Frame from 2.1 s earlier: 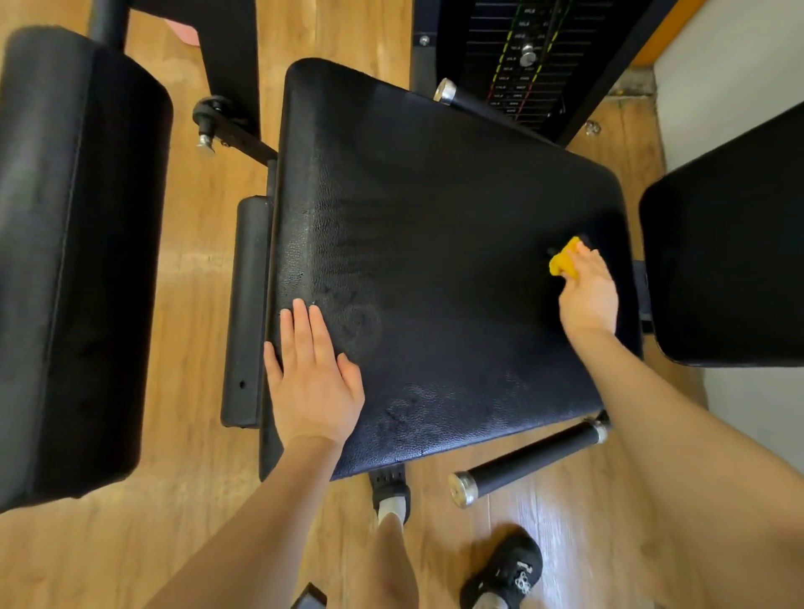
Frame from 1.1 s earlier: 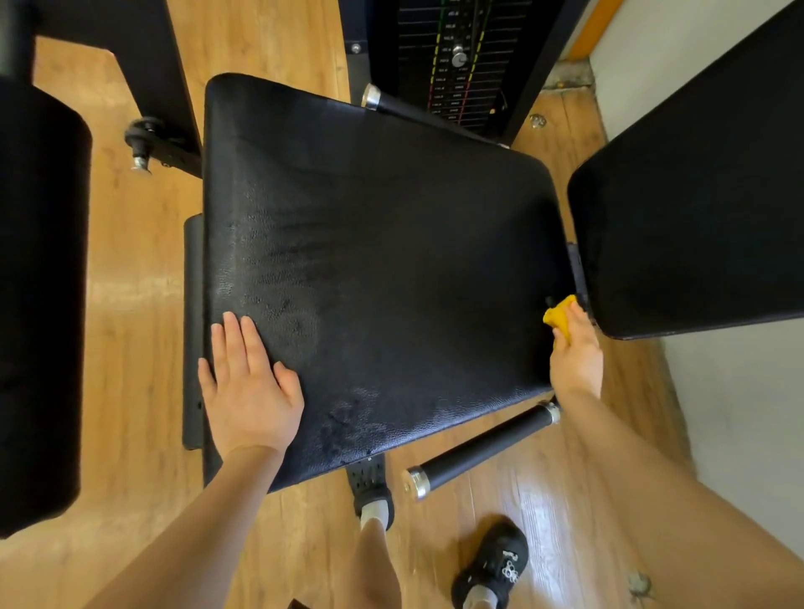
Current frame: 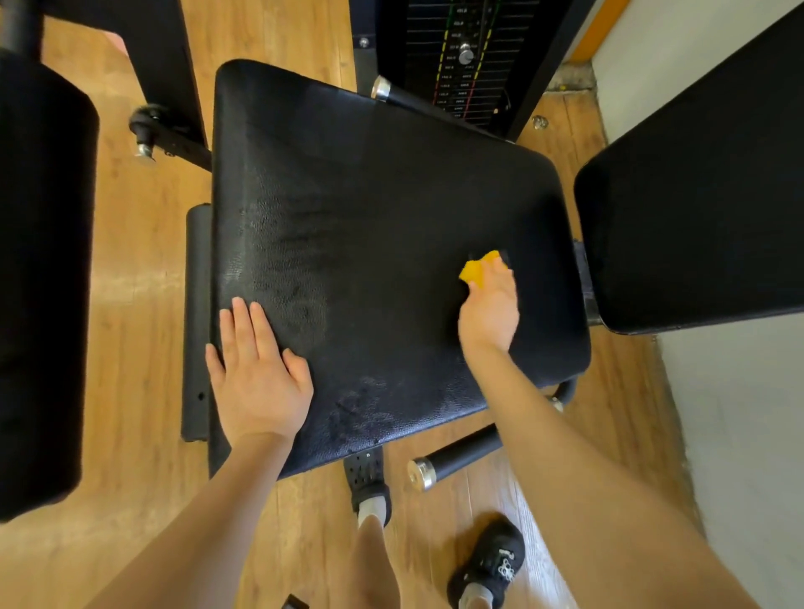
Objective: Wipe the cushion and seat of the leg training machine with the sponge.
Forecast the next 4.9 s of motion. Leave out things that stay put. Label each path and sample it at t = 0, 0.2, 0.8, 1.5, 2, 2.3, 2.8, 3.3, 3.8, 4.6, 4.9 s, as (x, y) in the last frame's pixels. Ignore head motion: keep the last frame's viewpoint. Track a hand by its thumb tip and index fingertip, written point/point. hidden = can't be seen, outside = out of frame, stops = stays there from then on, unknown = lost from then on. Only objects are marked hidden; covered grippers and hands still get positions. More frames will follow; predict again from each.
yellow sponge: (480, 270) (347, 284) (368, 254) (217, 324) (217, 298) (231, 372) (460, 330) (392, 367) (568, 329) (566, 320) (559, 343)
left hand: (281, 350)/(248, 310) (281, 351)/(247, 310) (284, 351)/(252, 314) (289, 430)/(187, 402) (306, 457)/(192, 398) (310, 456)/(186, 400) (309, 453)/(194, 397) (314, 469)/(245, 405) (324, 444)/(261, 400) stops
right hand: (479, 280)/(494, 256) (346, 302)/(334, 270) (368, 269)/(371, 237) (222, 338)/(206, 324) (225, 310)/(208, 304) (250, 389)/(218, 368) (466, 346)/(453, 323) (418, 389)/(383, 353) (573, 345)/(562, 320) (564, 336)/(569, 304) (571, 371)/(562, 328)

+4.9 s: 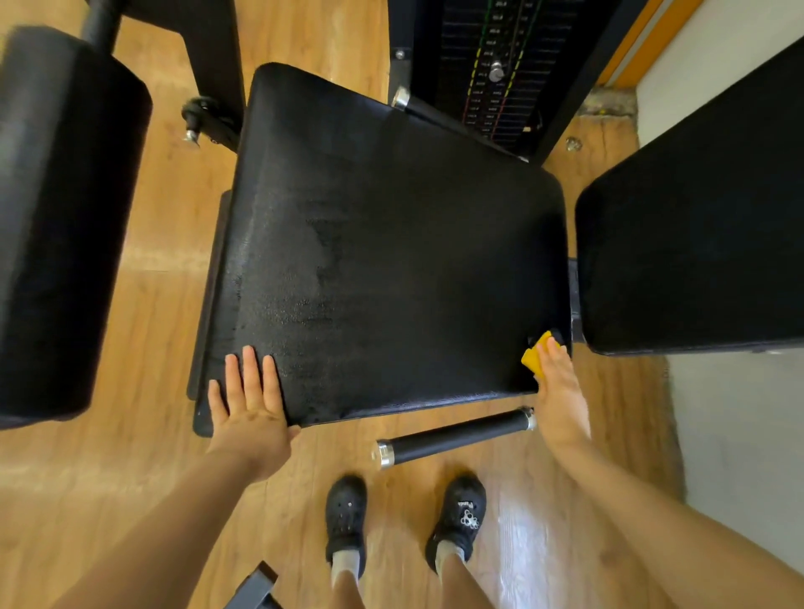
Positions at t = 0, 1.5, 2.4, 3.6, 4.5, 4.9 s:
yellow sponge: (539, 355) (388, 361) (212, 411) (249, 427) (357, 406) (474, 389)
left hand: (296, 412)/(246, 358) (291, 429)/(253, 354) (231, 466)/(180, 402) (198, 467)/(172, 388) (315, 401)/(290, 343) (334, 406)/(289, 347)
right hand: (547, 384)/(544, 341) (381, 380)/(386, 342) (232, 426)/(191, 398) (280, 432)/(220, 408) (389, 416)/(335, 384) (501, 424)/(465, 368)

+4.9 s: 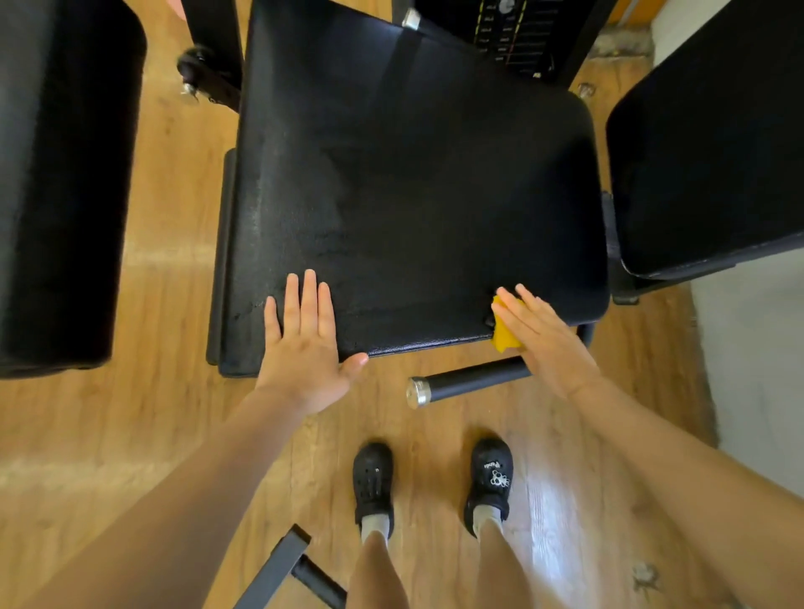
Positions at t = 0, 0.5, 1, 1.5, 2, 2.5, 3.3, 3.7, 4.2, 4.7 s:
yellow sponge: (507, 324) (463, 337) (494, 348) (594, 311) (587, 348) (480, 383) (461, 386) (475, 241) (404, 46) outside
left hand: (365, 341)/(314, 277) (361, 347)/(316, 278) (362, 347)/(312, 289) (361, 350)/(309, 291) (437, 391)/(432, 327) (452, 428)/(435, 374) (400, 450)/(369, 387) (403, 257)/(372, 197) (328, 73)/(292, 16) (327, 98)/(293, 77)
right hand: (537, 359)/(498, 301) (495, 347)/(446, 313) (528, 357)/(486, 316) (614, 332)/(599, 284) (584, 351)/(583, 324) (492, 394)/(480, 346) (483, 406)/(448, 352) (475, 258)/(462, 210) (395, 23)/outside outside

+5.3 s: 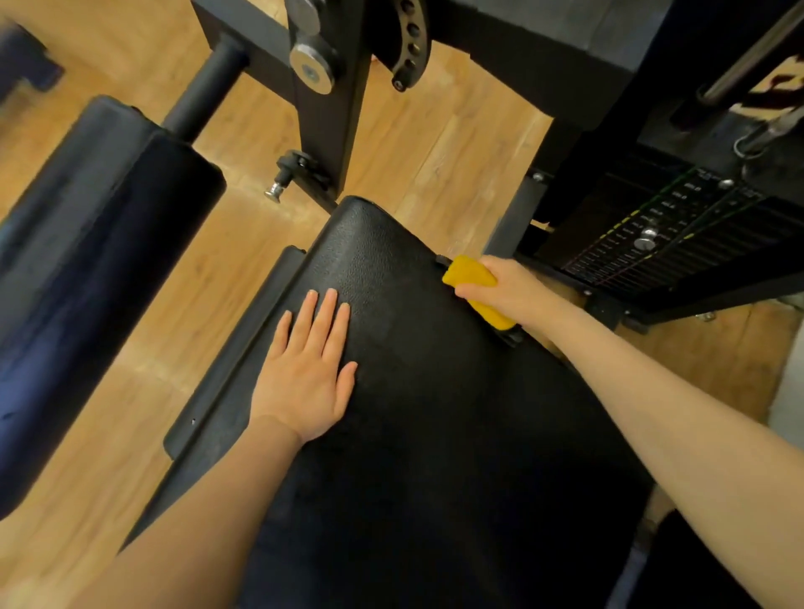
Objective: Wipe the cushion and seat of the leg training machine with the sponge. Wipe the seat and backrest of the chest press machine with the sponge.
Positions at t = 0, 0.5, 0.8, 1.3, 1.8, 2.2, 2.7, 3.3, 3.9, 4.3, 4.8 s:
yellow sponge: (477, 289) (545, 352) (515, 317) (588, 362) (399, 233) (552, 274) (530, 294) (547, 309) (570, 345) (396, 435) outside
left hand: (351, 359)/(335, 306) (351, 356)/(335, 307) (350, 358)/(335, 306) (351, 358)/(334, 306) (350, 357)/(337, 306) (352, 358)/(335, 307) (351, 358)/(336, 307) (351, 358)/(335, 305) (352, 358)/(336, 303) (314, 495)/(276, 427) outside
right hand: (452, 282)/(451, 259) (521, 343)/(514, 324) (498, 314)/(493, 286) (567, 355)/(560, 340) (387, 240)/(392, 217) (541, 279)/(554, 240) (518, 298)/(523, 265) (538, 320)/(543, 283) (567, 362)/(577, 317) (414, 451)/(387, 382) outside

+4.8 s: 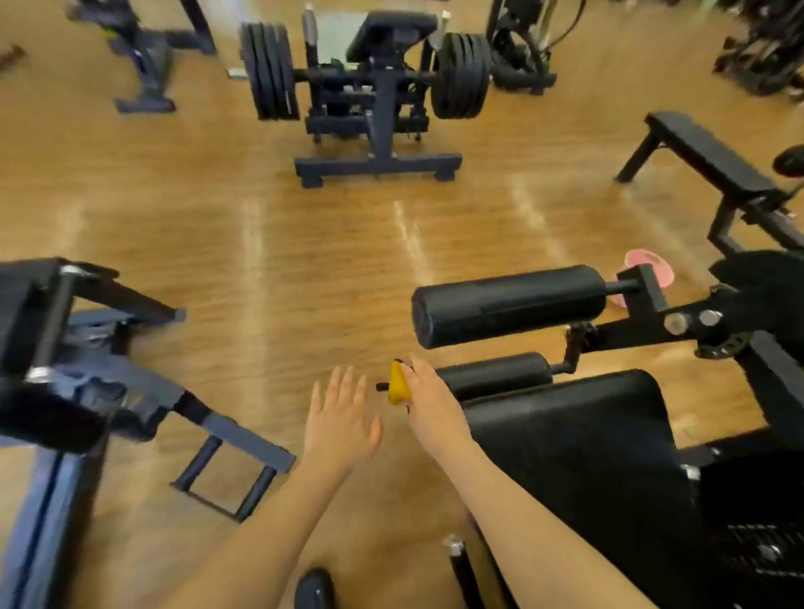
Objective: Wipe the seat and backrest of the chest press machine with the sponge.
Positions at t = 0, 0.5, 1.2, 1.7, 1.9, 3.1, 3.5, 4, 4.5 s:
yellow sponge: (400, 382) (86, 391) outside outside outside outside outside outside outside
left hand: (381, 404)/(363, 364) (59, 428)/(1, 405) outside outside (10, 277)/outside outside outside outside outside
right hand: (407, 394)/(403, 350) (113, 381)/(61, 356) outside outside outside outside outside outside outside

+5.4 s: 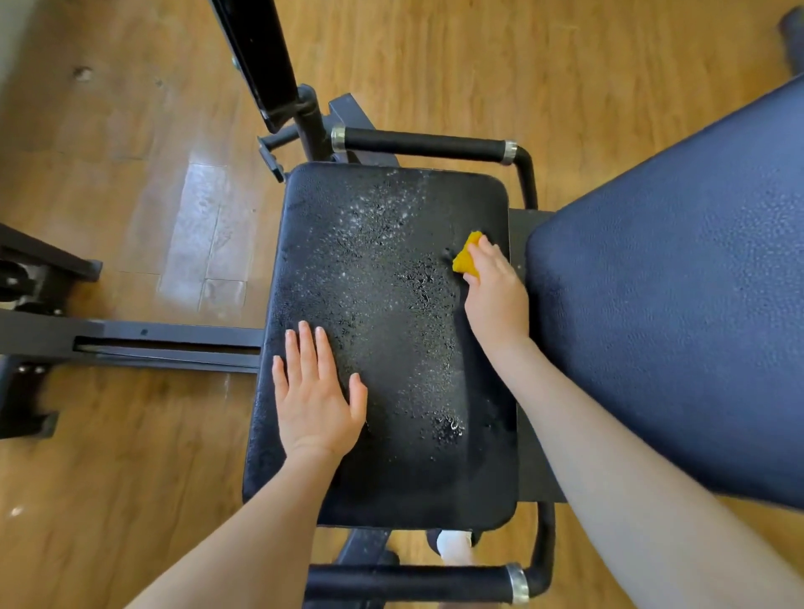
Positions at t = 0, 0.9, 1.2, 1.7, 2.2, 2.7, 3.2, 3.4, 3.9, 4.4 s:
yellow sponge: (469, 256) (472, 446) (473, 385) (455, 478) (439, 384) (447, 179) (430, 244) (426, 286) (420, 451) (421, 396)
left hand: (353, 371)/(315, 329) (350, 368)/(311, 324) (349, 367)/(310, 324) (349, 369)/(312, 325) (352, 368)/(315, 325) (352, 369)/(314, 332) (382, 489)/(332, 482) (431, 507)/(358, 497) (460, 515)/(347, 509) (464, 522)/(347, 508)
right hand: (473, 274)/(475, 240) (472, 469)/(468, 428) (471, 408)/(474, 367) (466, 503)/(449, 456) (444, 402)/(435, 360) (457, 183)/(441, 163) (450, 252)/(428, 224) (448, 293)/(423, 262) (442, 452)/(400, 427) (434, 407)/(406, 383)

